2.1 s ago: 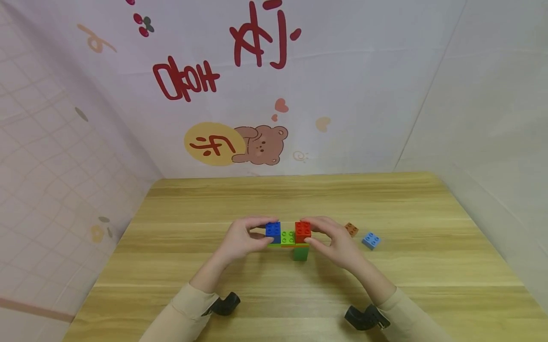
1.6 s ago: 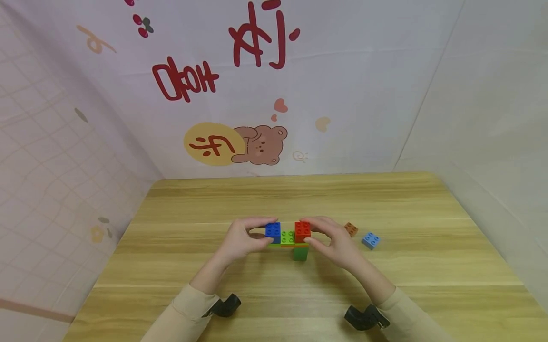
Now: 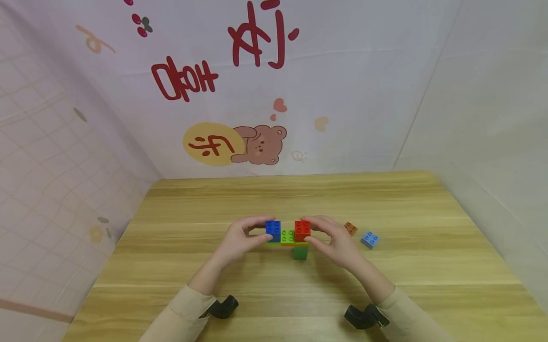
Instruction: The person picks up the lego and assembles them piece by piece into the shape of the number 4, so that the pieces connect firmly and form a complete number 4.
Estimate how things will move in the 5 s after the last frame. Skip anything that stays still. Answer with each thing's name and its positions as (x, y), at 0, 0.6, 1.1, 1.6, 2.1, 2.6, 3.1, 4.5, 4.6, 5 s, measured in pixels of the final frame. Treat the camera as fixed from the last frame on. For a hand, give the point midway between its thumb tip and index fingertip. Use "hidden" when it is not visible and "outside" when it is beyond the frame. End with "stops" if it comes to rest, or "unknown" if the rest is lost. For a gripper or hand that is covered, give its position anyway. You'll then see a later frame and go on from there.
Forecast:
light blue lego brick: (370, 239) (370, 239) (370, 239) (370, 239) (370, 239) (370, 240) (371, 239) (320, 221) (316, 220) (306, 223)
right hand: (304, 231) (305, 230) (323, 229) (363, 230) (373, 234) (372, 239) (374, 241) (321, 224) (318, 223) (308, 224)

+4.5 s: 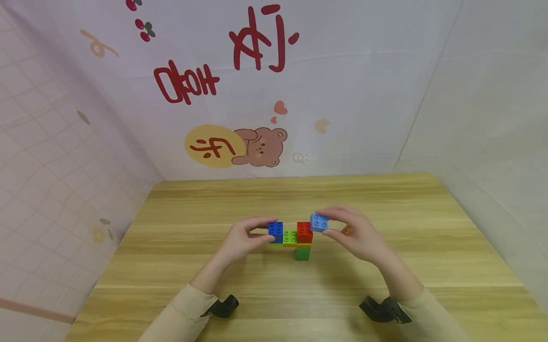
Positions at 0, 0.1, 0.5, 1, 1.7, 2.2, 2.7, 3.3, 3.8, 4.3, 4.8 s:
light blue lego brick: (319, 222) (316, 222) (306, 225) stops
right hand: (321, 225) (318, 225) (308, 226) (308, 227) (308, 228) (307, 228) (306, 229) (306, 228) (308, 228) (340, 222) (352, 227)

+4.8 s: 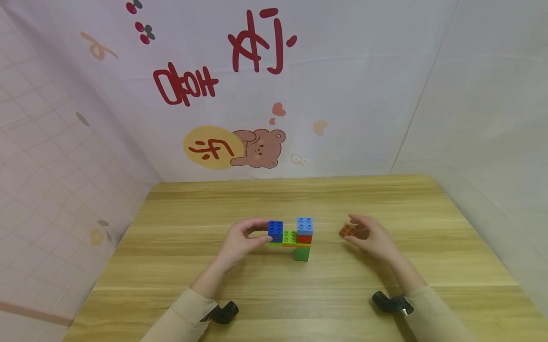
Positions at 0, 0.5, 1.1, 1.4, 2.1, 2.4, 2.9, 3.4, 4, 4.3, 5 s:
brown lego brick: (347, 231) (347, 231) (347, 233) (348, 233) (333, 220) (325, 214) (295, 218) (277, 223) stops
right hand: (350, 227) (348, 231) (348, 235) (349, 235) (335, 222) (328, 217) (297, 221) (278, 226) stops

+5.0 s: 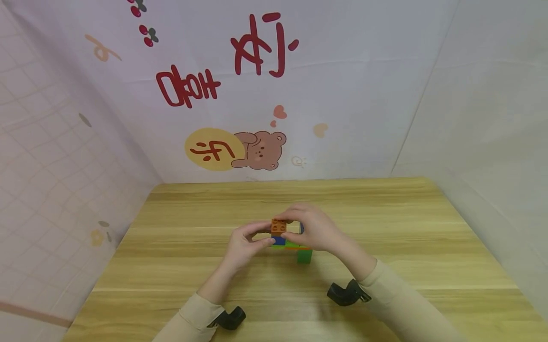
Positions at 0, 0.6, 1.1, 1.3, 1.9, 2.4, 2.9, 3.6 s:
light blue lego brick: (302, 229) (307, 226) (308, 227) (307, 227) (308, 228) (309, 221) stops
brown lego brick: (278, 227) (279, 228) (279, 226) (279, 227) (279, 228) (280, 220) stops
left hand: (275, 233) (274, 235) (274, 234) (275, 234) (274, 235) (274, 226) stops
right hand: (278, 230) (294, 222) (317, 230) (316, 234) (314, 232) (315, 227) stops

